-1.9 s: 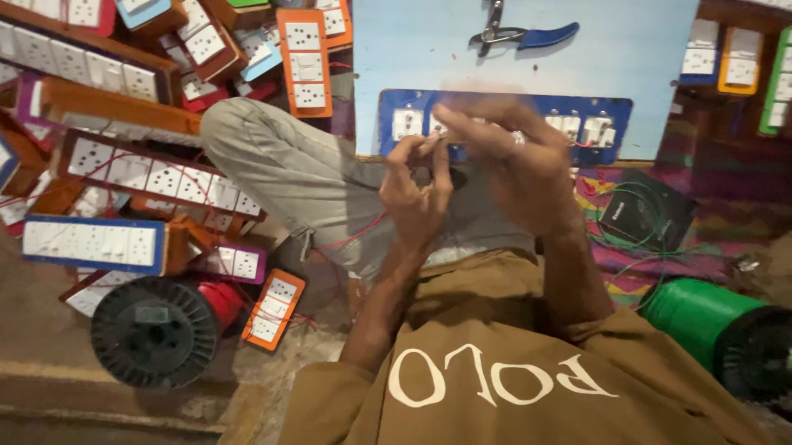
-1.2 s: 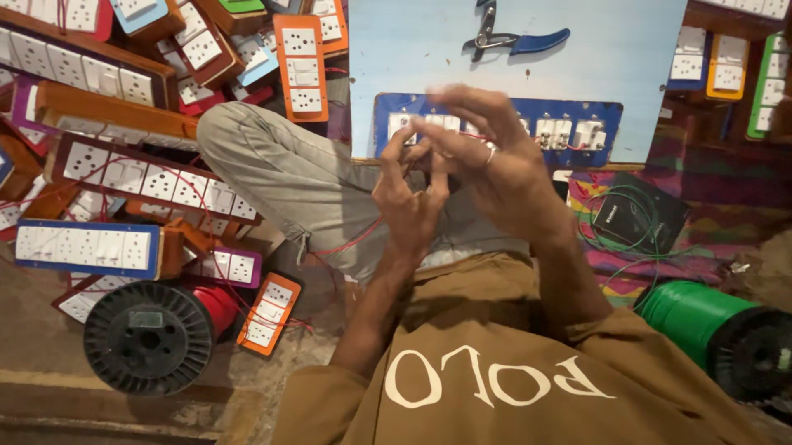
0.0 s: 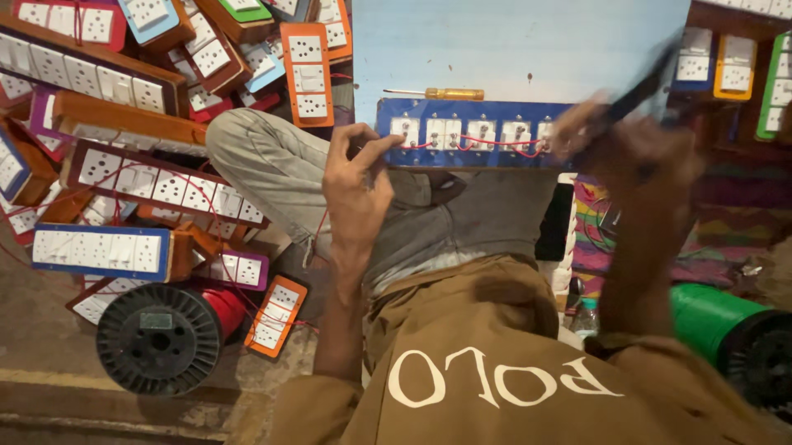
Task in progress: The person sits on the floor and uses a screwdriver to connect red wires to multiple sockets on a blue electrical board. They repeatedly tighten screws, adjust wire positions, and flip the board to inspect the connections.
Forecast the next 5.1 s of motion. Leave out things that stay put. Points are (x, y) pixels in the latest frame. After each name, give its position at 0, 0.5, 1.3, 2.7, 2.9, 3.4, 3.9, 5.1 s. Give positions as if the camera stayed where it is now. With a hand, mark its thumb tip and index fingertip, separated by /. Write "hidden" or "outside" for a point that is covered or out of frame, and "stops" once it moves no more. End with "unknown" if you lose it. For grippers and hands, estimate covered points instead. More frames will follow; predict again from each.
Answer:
blue socket board: (493, 135) (493, 135) (493, 135) (493, 135) (493, 135) (591, 137) (583, 144) (551, 140)
yellow-handled screwdriver: (445, 94) (445, 94) (445, 94) (468, 101) (493, 97) (540, 149) (527, 160) (482, 181)
blue-handled wire stripper: (629, 99) (425, 197) (451, 199) (549, 4) stops
long red wire: (322, 225) (372, 192) (337, 247) (376, 173) (383, 172) (402, 230) (397, 230) (406, 174)
short red wire piece: hidden (413, 149) (411, 158) (446, 157) (446, 157) hidden hidden (469, 160)
left hand: (381, 166)/(397, 137) (389, 163)/(368, 142) (396, 166)/(384, 176) (415, 153)/(389, 157) (426, 149)/(398, 156) (503, 164)/(481, 155) (493, 166)/(473, 154) (447, 153)/(420, 149)
right hand: (629, 121)/(577, 135) (409, 209)/(418, 198) (442, 212)/(465, 169) (502, 101)/(505, 95) (520, 97)/(533, 85) (548, 154)/(563, 142) (519, 184)/(534, 164) (482, 167)/(481, 149)

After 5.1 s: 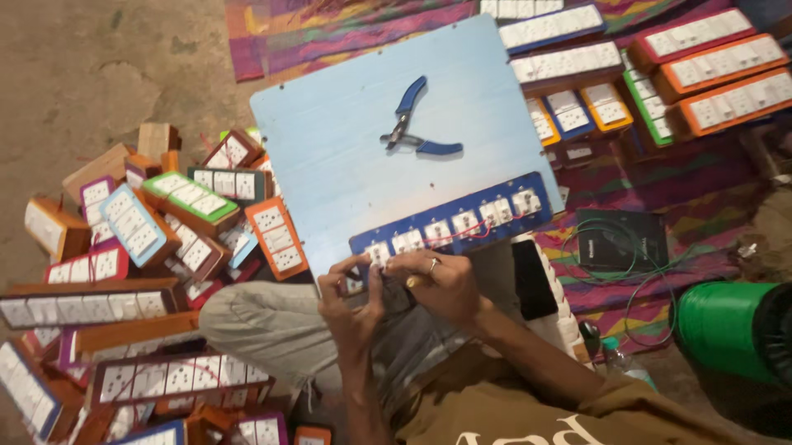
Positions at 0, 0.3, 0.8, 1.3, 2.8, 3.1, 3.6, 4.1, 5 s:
blue socket board: (450, 230) (453, 227) (453, 227) (456, 224) (453, 220) (454, 217) (427, 231) (410, 237) (410, 237)
yellow-handled screwdriver: (411, 279) (417, 282) (408, 280) (398, 230) (384, 260) (378, 260) (433, 231) (518, 220) (520, 219)
long red wire: (351, 297) (356, 288) (356, 287) (352, 287) hidden hidden hidden (427, 311) (421, 301)
short red wire piece: (394, 268) (386, 270) (383, 267) (386, 266) hidden hidden (357, 267) stops
left hand: (379, 268)/(354, 274) (383, 270)/(358, 271) (380, 273)/(356, 274) (371, 264)/(361, 258) (372, 277)/(367, 249) (380, 269)/(372, 256) (361, 270)/(354, 262) (508, 226)/(496, 216) (501, 221)/(492, 214)
right hand: (404, 270)/(393, 260) (395, 271)/(395, 262) (390, 272)/(388, 259) (390, 250)/(382, 221) (387, 278)/(377, 257) (369, 277)/(356, 266) (447, 244)/(446, 228) (540, 213)/(542, 195) (539, 210)/(531, 208)

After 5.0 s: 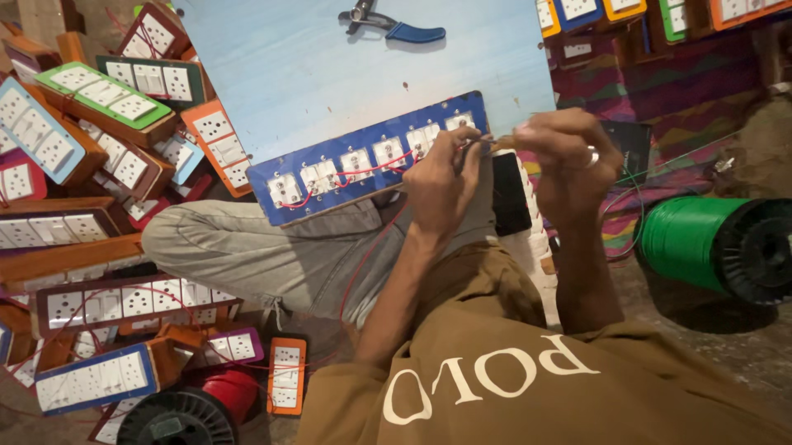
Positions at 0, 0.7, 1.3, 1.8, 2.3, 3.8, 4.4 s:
yellow-handled screwdriver: (507, 142) (496, 135) (496, 138) (497, 137) (496, 139) (477, 52) (405, 107)
blue-handled wire stripper: (380, 21) (380, 21) (380, 21) (380, 21) (380, 21) (380, 21) outside
long red wire: (381, 235) (375, 239) (372, 243) (381, 250) (380, 244) (367, 258) (363, 255)
left hand: (479, 140)/(468, 131) (475, 139)/(465, 132) (449, 173)/(444, 159) (459, 168)/(458, 150) (462, 163)/(468, 135) (480, 145)/(466, 132) (470, 167)/(455, 152)
right hand: (530, 129)/(521, 125) (531, 130)/(520, 132) (520, 133)/(516, 134) (523, 133)/(518, 138) (517, 128)/(511, 128) (482, 70)/(527, 44) (436, 11)/outside

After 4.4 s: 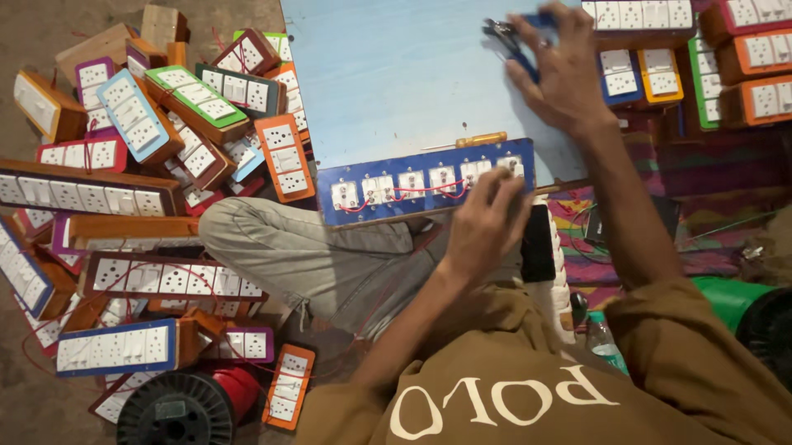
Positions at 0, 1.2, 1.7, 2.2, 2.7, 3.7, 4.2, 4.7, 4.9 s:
yellow-handled screwdriver: (474, 141) (474, 141) (474, 141) (474, 141) (474, 141) (502, 125) (476, 173) (471, 182) (469, 177)
blue-handled wire stripper: (514, 40) (470, 226) (495, 239) (526, 205) (548, 211) (418, 76) stops
long red wire: (415, 262) (434, 200) (467, 216) (474, 197) (490, 196) (436, 199) (433, 197) stops
short red wire piece: hidden (486, 183) (485, 184) (503, 177) (513, 183) (491, 175) stops
left hand: (527, 198)/(515, 183) (442, 204)/(437, 191) (469, 224)/(449, 229) (503, 186)/(485, 178) (532, 202)/(500, 186) (461, 189)/(439, 190) (458, 185)/(441, 175) (453, 187)/(439, 175) (454, 184)/(432, 173)
right hand: (512, 64)/(521, 20) (456, 245)/(460, 218) (489, 259)/(483, 228) (519, 217)/(541, 169) (541, 231)/(546, 200) (498, 125)/(503, 109) (484, 169)/(495, 147) (465, 199)/(461, 180) (461, 200)/(456, 185)

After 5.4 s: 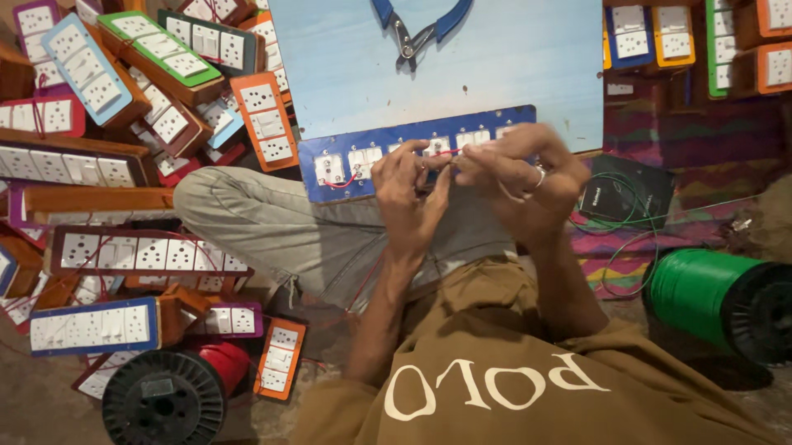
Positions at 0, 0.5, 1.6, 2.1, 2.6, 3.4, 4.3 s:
yellow-handled screwdriver: (468, 161) (588, 151) (495, 184) (498, 185) (497, 186) (497, 185) (491, 180)
long red wire: (427, 177) (430, 174) (434, 177) (435, 178) (435, 178) (441, 178) (441, 164)
left hand: (448, 168)/(438, 158) (461, 160)/(432, 147) (428, 200)/(434, 168) (428, 195)/(435, 167) (429, 196)/(436, 166) (441, 190)/(441, 171) (435, 177)/(440, 158)
right hand: (457, 177)/(469, 152) (569, 154)/(575, 122) (464, 165)/(468, 157) (464, 166)/(469, 156) (463, 168)/(469, 158) (463, 165)/(470, 157) (463, 162)/(467, 151)

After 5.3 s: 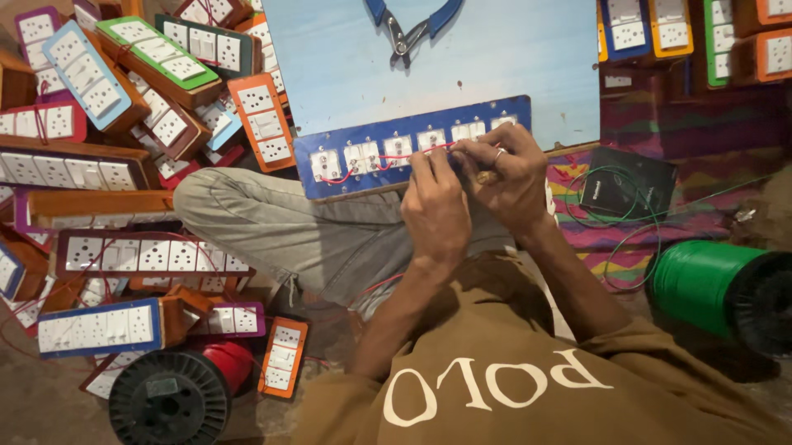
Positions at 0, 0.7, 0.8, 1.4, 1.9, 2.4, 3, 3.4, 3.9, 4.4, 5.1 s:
yellow-handled screwdriver: (483, 176) (477, 139) (473, 146) (461, 150) (468, 154) (456, 146) (467, 46) (425, 108) stops
blue-handled wire stripper: (406, 35) (406, 35) (406, 35) (406, 35) (406, 35) (406, 35) (406, 35) (397, 18) (587, 34) (423, 200) (438, 211)
long red wire: (442, 153) (442, 160) (440, 161) (432, 169) (441, 167) (438, 165) (435, 167) (373, 177) (385, 169) (393, 188) (414, 211)
left hand: (447, 177)/(442, 154) (458, 164)/(438, 143) (454, 163)/(433, 141) (446, 164)/(434, 149) (442, 165)/(441, 140) (440, 166)/(441, 141) (446, 171)/(429, 143) (381, 179)/(370, 166) (392, 174)/(380, 164) (404, 180)/(392, 173) (428, 208)/(409, 202)
right hand: (457, 156)/(460, 141) (497, 131)/(543, 103) (481, 142)/(514, 126) (476, 156)/(462, 151) (470, 169)/(464, 152) (479, 166)/(464, 143) (473, 72)/(500, 43) (407, 59)/(396, 9) (565, 56)/(527, 77) (416, 210)/(416, 203) (439, 212)/(437, 198)

